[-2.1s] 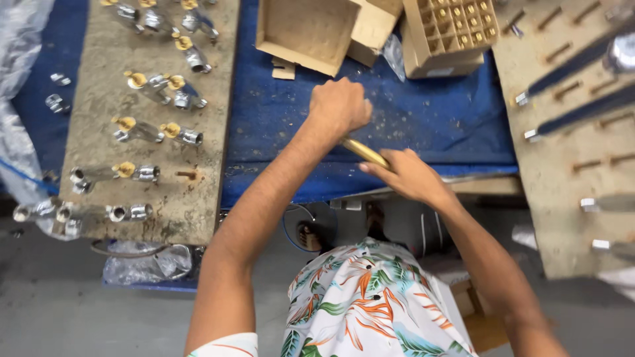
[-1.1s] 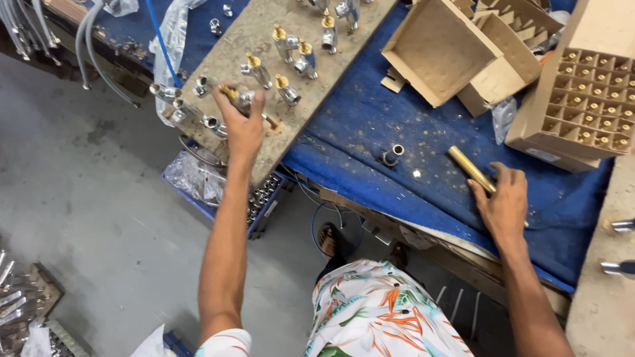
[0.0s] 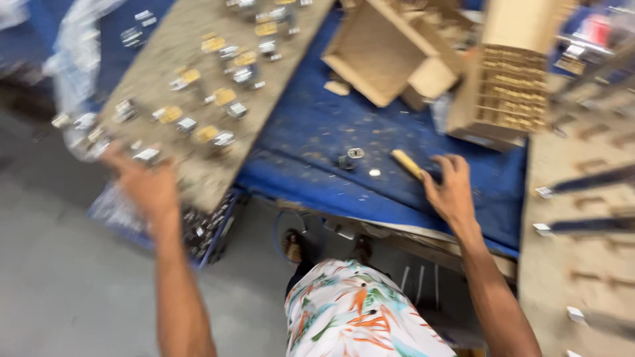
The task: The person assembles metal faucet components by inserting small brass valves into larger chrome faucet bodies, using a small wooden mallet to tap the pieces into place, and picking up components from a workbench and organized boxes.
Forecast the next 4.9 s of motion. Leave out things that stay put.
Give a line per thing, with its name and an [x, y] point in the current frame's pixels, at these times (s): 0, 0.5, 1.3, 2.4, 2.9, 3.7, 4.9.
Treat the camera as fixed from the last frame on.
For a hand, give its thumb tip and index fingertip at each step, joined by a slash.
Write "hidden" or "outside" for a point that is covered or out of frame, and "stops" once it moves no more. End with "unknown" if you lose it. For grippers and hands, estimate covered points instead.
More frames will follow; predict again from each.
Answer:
chrome faucet body: [146, 156] [279, 224] [328, 189] [355, 195] [373, 205] [347, 188] [352, 155]
small brass valve: hidden hidden [405, 201] [386, 205] [393, 224] [374, 204] hidden
left hand: [161, 149]/[101, 146] [264, 221]/[263, 209] [328, 188]/[333, 178] [362, 198]/[357, 182] [376, 211]/[369, 192] [347, 190]/[348, 176] [355, 169]/[357, 156]
right hand: [425, 171]/[435, 157] [480, 98]/[485, 94] [417, 202]/[408, 187] [383, 215]/[389, 199] [394, 203]/[389, 208] [372, 206]/[372, 203] [420, 184]/[422, 199]

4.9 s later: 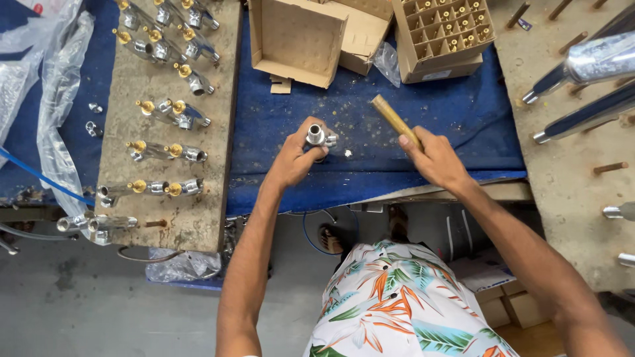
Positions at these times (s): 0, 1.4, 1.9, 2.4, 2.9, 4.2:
brass rod: [405, 131] [370, 164] [373, 168] [368, 164] [377, 154] [372, 114]
chrome faucet body: [319, 137] hidden hidden hidden [355, 135] [120, 220]
left hand: [325, 149]/[324, 135] [385, 112]/[366, 100] [369, 103]/[366, 87] [368, 100]/[363, 92] [362, 118]/[347, 109] [130, 204]/[119, 204]
right hand: [402, 138]/[413, 151] [368, 168]/[392, 178] [372, 170]/[397, 180] [365, 167]/[390, 176] [374, 163]/[398, 162] [380, 115]/[400, 109]

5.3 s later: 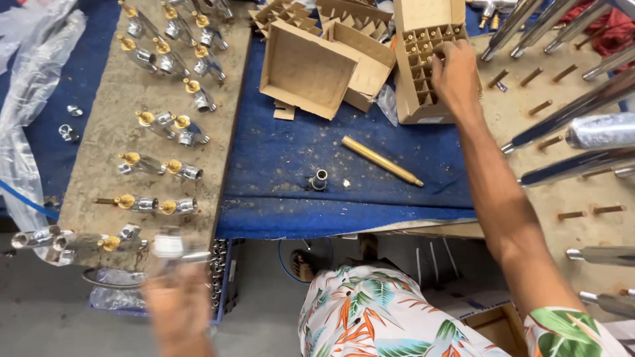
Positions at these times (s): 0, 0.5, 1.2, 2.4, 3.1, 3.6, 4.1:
brass rod: [382, 162] [382, 162] [382, 162] [382, 162] [373, 161] [395, 187] [367, 192]
chrome faucet body: [181, 252] [280, 229] [304, 208] [309, 182] [311, 161] [323, 161] [319, 164]
small brass valve: hidden [455, 33] [339, 202] [341, 186] hidden hidden hidden
left hand: [187, 264]/[163, 239] [284, 230]/[276, 218] [313, 202]/[295, 198] [322, 179]/[306, 175] [332, 170]/[320, 161] [339, 160]/[332, 166] [333, 158]/[327, 160]
right hand: [430, 61]/[434, 54] [471, 31]/[471, 30] [341, 207]/[337, 192] [346, 187]/[344, 181] [374, 172]/[386, 163] [399, 190]/[400, 206] [374, 194]/[384, 202]

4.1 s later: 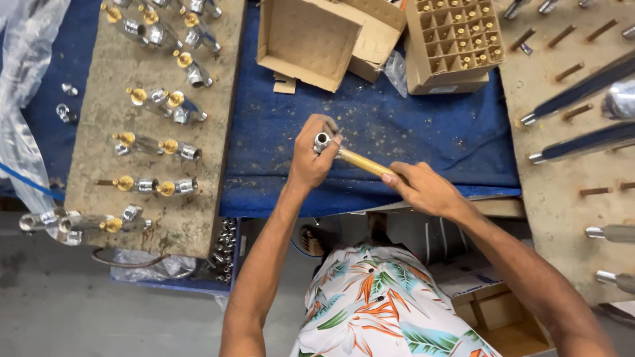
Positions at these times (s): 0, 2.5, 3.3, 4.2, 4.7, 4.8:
brass rod: [378, 171] hidden [410, 148] hidden hidden hidden
chrome faucet body: [324, 143] hidden [306, 140] [93, 175] [116, 182] [107, 189]
chrome faucet body: [79, 225] [79, 225] [79, 225] [79, 225] [79, 225] [107, 207]
left hand: [338, 136]/[332, 139] [409, 111]/[405, 101] [320, 126]/[318, 133] [148, 300]/[154, 289] [129, 230]/[84, 237] [130, 206]/[89, 207]

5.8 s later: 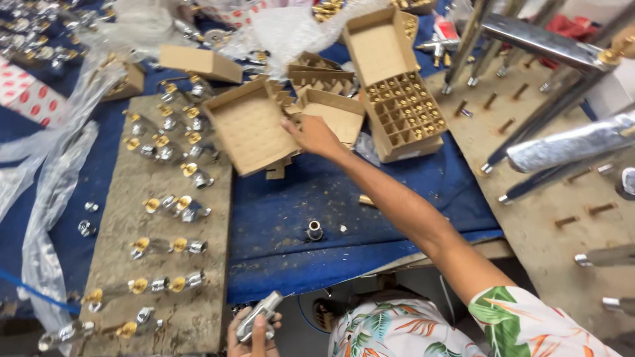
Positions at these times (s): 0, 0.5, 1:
chrome faucet body: [258, 316] [261, 309] [268, 287]
left hand: [258, 319]/[248, 310] [261, 321]/[251, 300] [269, 286]/[278, 276]
right hand: [288, 124]/[297, 126] [364, 98]/[371, 93] [375, 104]/[370, 101]

